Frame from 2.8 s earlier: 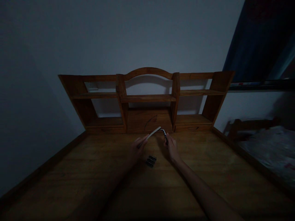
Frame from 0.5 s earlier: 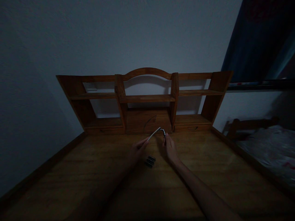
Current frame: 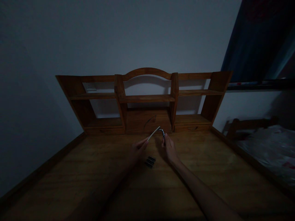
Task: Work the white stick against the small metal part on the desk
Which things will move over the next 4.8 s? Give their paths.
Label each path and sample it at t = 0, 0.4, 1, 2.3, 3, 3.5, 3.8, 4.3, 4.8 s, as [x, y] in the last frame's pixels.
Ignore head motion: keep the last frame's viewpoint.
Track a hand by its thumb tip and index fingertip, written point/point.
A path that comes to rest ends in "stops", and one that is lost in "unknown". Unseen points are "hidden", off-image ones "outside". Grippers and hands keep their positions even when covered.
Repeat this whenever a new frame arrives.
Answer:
small metal razor handle: [164, 135] [166, 134] [163, 135] [159, 139] [160, 137] stops
right hand: [167, 135]/[163, 143] [168, 134]/[164, 143] [166, 135]/[163, 143] [161, 138]/[156, 140] [161, 137]/[161, 144] stops

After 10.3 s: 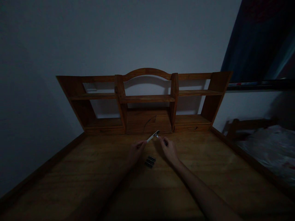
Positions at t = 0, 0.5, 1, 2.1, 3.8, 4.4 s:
white stick-like brush: [152, 137] [150, 136] [150, 136] [150, 136] hidden [153, 146]

